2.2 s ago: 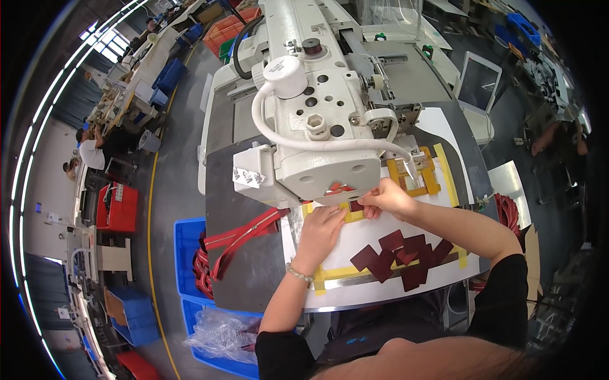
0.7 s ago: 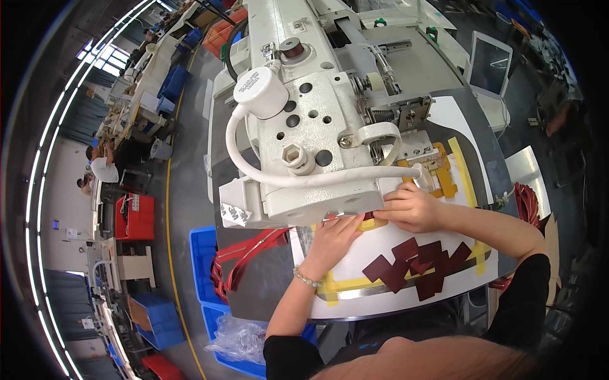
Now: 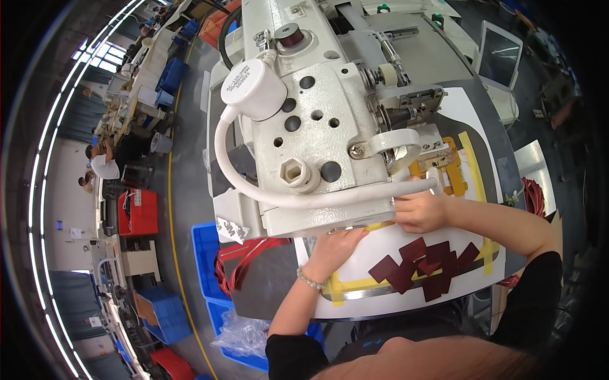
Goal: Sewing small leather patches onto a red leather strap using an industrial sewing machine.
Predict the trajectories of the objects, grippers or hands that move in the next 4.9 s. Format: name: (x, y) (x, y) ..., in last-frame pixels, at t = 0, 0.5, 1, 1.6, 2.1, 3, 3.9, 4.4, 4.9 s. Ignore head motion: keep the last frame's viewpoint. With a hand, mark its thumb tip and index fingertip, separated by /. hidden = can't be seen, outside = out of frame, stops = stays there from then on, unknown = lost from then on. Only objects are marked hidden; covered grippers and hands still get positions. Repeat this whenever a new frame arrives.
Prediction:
red zipper strap: hidden hidden hidden hidden hidden hidden (552, 234) (452, 240) (399, 238)
left hand: (363, 234)/(366, 216) (351, 232)/(349, 223) (348, 231)/(350, 226) (348, 235)/(348, 224) (340, 239)/(341, 229) (343, 234)/(344, 227) (363, 241)/(372, 237) (405, 270)/(399, 214) (382, 237)/(379, 235)
right hand: (402, 222)/(384, 217) (404, 223)/(385, 215) (409, 218)/(394, 210) (407, 223)/(388, 214) (403, 227)/(381, 217) (564, 219)/(561, 214) (553, 228)/(554, 232) (445, 254)/(448, 244) (412, 239)/(409, 217)

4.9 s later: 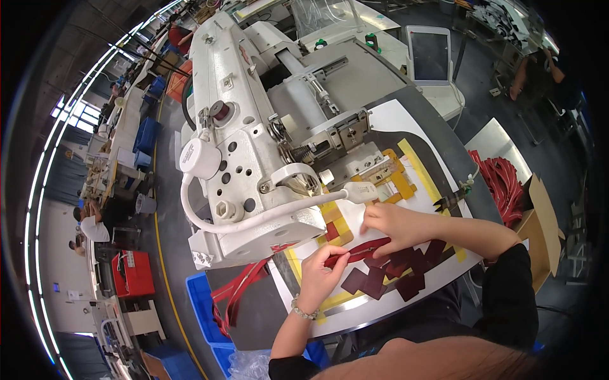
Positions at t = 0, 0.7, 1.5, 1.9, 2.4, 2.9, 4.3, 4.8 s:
red zipper strap: (362, 251) (366, 216) (360, 216) (379, 201) (388, 192) (403, 190) (427, 180) (404, 190)
left hand: (346, 254)/(343, 253) (378, 268)/(364, 240) (381, 267)/(359, 233) (378, 268)/(364, 239) (373, 276)/(372, 261) (374, 277)/(365, 251) (376, 280)/(366, 253) unknown
right hand: (373, 249)/(366, 231) (389, 196)/(394, 196) (383, 197)/(386, 192) (345, 207)/(337, 190) (375, 220)/(359, 215) (384, 226)/(369, 222) stops

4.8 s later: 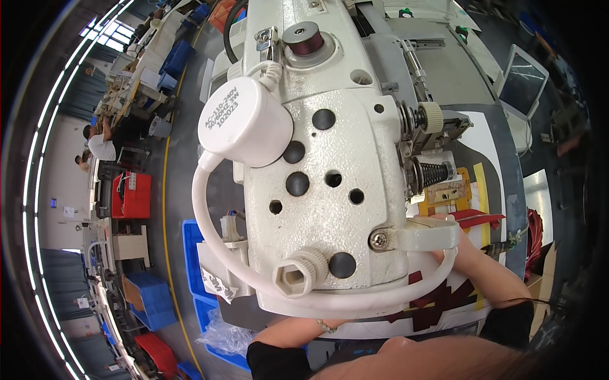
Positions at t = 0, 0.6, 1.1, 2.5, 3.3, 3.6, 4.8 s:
red zipper strap: (461, 218) (457, 220) (456, 220) (454, 222) (448, 223) stops
right hand: (423, 251)/(410, 233) (425, 249)/(410, 232) (423, 249)/(408, 233) (401, 254)/(395, 241) (401, 255)/(394, 241) (401, 255)/(393, 242) (392, 258)/(384, 238)

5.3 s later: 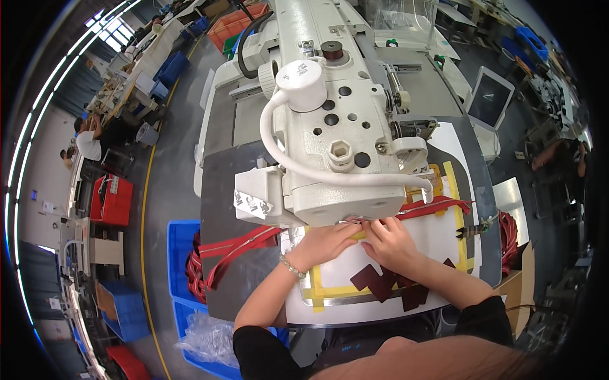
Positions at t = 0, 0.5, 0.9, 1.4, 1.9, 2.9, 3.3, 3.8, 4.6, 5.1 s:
red zipper strap: (419, 209) (421, 209) (413, 213) (424, 210) (420, 210) (410, 211) (415, 211) (421, 210) (434, 209) (456, 203)
left hand: (354, 243)/(359, 227) (341, 242)/(342, 234) (345, 246)/(349, 229) (340, 248)/(344, 226) (344, 248)/(349, 224) (346, 246)/(354, 227) (349, 247)/(353, 227) (351, 245)/(347, 231) (352, 244)/(354, 231) (352, 244)/(354, 232)
right hand: (368, 245)/(367, 221) (370, 244)/(369, 225) (369, 242)/(369, 225) (371, 243)/(368, 227) (369, 240)/(367, 222) (370, 239)/(368, 223) (370, 242)/(369, 225) (370, 244)/(371, 230) (376, 245)/(378, 237) (376, 244)/(374, 234)

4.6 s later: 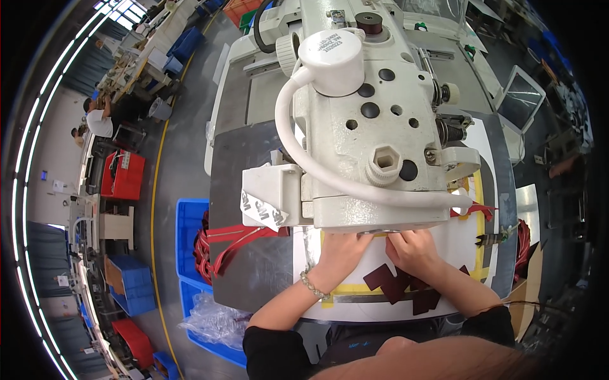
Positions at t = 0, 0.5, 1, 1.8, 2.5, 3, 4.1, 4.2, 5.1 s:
red zipper strap: (457, 211) (480, 208) (439, 207) (434, 207) (442, 199) (440, 198) (448, 210) (448, 208) (444, 212)
left hand: (367, 239)/(370, 225) (367, 239)/(371, 226) (365, 237)/(371, 220) (358, 235)/(369, 216) (348, 226)/(351, 208) (351, 225)/(354, 205) (375, 241)/(355, 204) (377, 242)/(356, 203) (379, 242)/(355, 237)
right hand: (393, 242)/(395, 234) (392, 241)/(392, 231) (389, 240)/(392, 231) (389, 239)/(392, 231) (386, 233)/(389, 224) (384, 231)/(386, 223) (392, 199)/(405, 190) (395, 185)/(404, 171) (394, 214)/(400, 207)

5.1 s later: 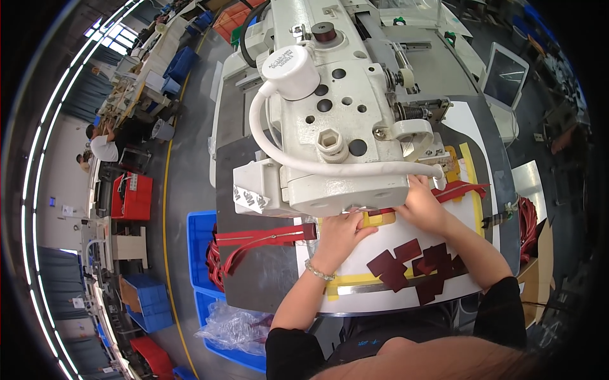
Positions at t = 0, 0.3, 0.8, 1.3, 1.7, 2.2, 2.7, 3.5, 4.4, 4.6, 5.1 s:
dark red leather patch: (374, 212) (374, 212) (375, 211) (392, 240) (411, 274) (375, 240) (374, 240) (375, 237) stops
red zipper strap: (438, 195) (440, 193) (437, 194) (462, 205) (455, 222) (429, 235) (430, 238) (433, 239) stops
left hand: (378, 232)/(355, 228) (377, 232)/(355, 230) (376, 231)/(357, 228) (368, 219)/(357, 224) (377, 241)/(369, 244) (365, 239)/(354, 248) (362, 231)/(361, 242) (367, 234)/(363, 242) (357, 227)/(363, 234) (351, 223)/(363, 231) (357, 228)/(365, 232)
right hand: (389, 202)/(395, 196) (392, 200)/(396, 196) (384, 203)/(387, 198) (408, 230)/(417, 227) (416, 280)/(428, 272) (377, 244)/(378, 256) (380, 249)/(374, 258) (379, 246)/(372, 254) stops

